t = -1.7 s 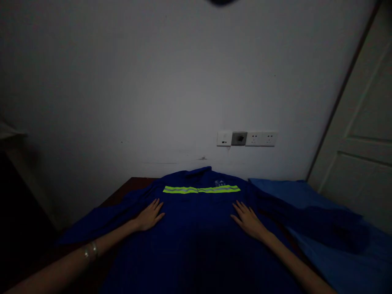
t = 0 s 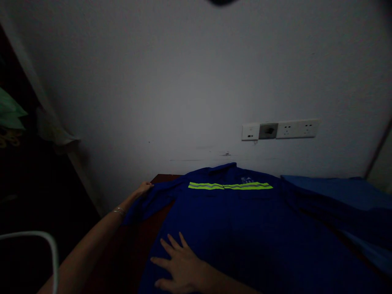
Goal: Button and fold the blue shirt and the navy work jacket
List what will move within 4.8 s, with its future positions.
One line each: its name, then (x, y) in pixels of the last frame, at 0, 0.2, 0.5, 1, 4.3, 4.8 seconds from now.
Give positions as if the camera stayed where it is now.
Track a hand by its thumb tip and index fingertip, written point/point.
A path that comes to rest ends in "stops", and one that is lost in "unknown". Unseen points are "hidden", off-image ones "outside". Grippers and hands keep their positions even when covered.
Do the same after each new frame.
navy work jacket with reflective stripe: (227, 229) (225, 227) (223, 226) (224, 225) (231, 217) (236, 224)
left hand: (156, 184)/(153, 189) (148, 179)/(146, 182) (149, 179)/(148, 178) (185, 197)/(182, 189) (362, 275)/(357, 265) outside
right hand: (157, 288)/(152, 260) (155, 293)/(147, 264) (153, 284)/(144, 269) (166, 271)/(160, 242) (381, 185)/(374, 187) (299, 194)/(301, 194)

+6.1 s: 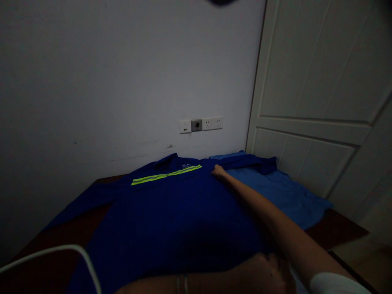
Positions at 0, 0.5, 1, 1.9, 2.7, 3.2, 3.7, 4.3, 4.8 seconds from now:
navy work jacket with reflective stripe: (175, 212) (175, 213) (173, 214) (169, 224) (168, 217) (164, 215) (164, 218) (162, 223) (163, 222)
right hand: (211, 173)/(213, 172) (211, 173)/(213, 171) (218, 182)/(219, 177) (249, 225)/(241, 205) (228, 205)/(224, 201) (175, 194)/(176, 186) (177, 196)/(177, 188) stops

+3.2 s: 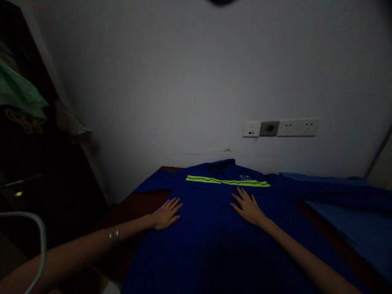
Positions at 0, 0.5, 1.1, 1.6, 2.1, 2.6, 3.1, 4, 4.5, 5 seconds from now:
navy work jacket with reflective stripe: (217, 222) (218, 225) (219, 233) (218, 231) (218, 230) (215, 222) (217, 216) stops
left hand: (179, 217)/(183, 204) (161, 214)/(158, 217) outside outside (134, 281)/outside (148, 232)/(137, 240) (163, 181)/(163, 186) (145, 177)/(143, 180) unknown
right hand: (231, 204)/(232, 195) (233, 206)/(232, 196) (234, 206)/(233, 197) (234, 206)/(233, 197) (235, 206)/(234, 197) (221, 207)/(219, 198) stops

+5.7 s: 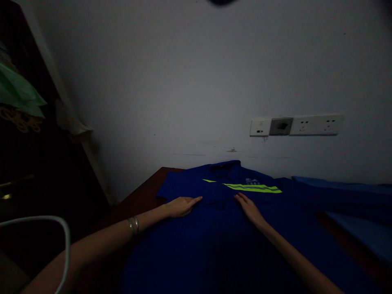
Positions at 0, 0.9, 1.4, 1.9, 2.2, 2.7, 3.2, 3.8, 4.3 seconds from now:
left hand: (193, 210)/(203, 199) (202, 207)/(206, 206) (216, 201)/(217, 204) (215, 205)/(219, 206) (220, 217)/(230, 211) (215, 211)/(226, 212) (223, 204)/(224, 207) (226, 198)/(226, 201) (223, 196)/(223, 198)

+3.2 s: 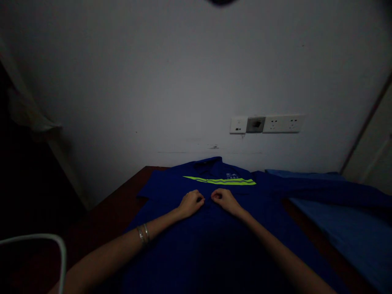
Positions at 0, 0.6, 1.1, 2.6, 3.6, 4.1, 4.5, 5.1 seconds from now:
left hand: (204, 200)/(205, 202) (207, 194)/(207, 196) (204, 191)/(204, 193) (198, 208)/(201, 203) (200, 195)/(200, 194) (194, 199)/(198, 195) (191, 196)/(196, 191) (188, 196)/(195, 191)
right hand: (214, 198)/(211, 198) (217, 207)/(209, 205) (208, 196)/(205, 196) (209, 198)/(214, 202) (212, 194)/(207, 187) (213, 196)/(207, 194) (208, 199)/(205, 200) (203, 196)/(199, 197)

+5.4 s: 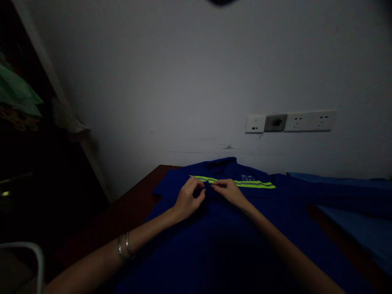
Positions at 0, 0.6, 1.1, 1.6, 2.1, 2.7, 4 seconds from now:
left hand: (204, 190)/(205, 189) (204, 190)/(206, 191) (206, 192)/(203, 193) (205, 185)/(202, 187) (207, 189)/(208, 191) (201, 187)/(202, 185) (212, 188)/(212, 187)
right hand: (212, 187)/(210, 190) (211, 187)/(209, 190) (213, 183)/(212, 185) (211, 186)/(211, 190) (214, 185)/(212, 187) (224, 182)/(221, 183) (226, 181)/(220, 181)

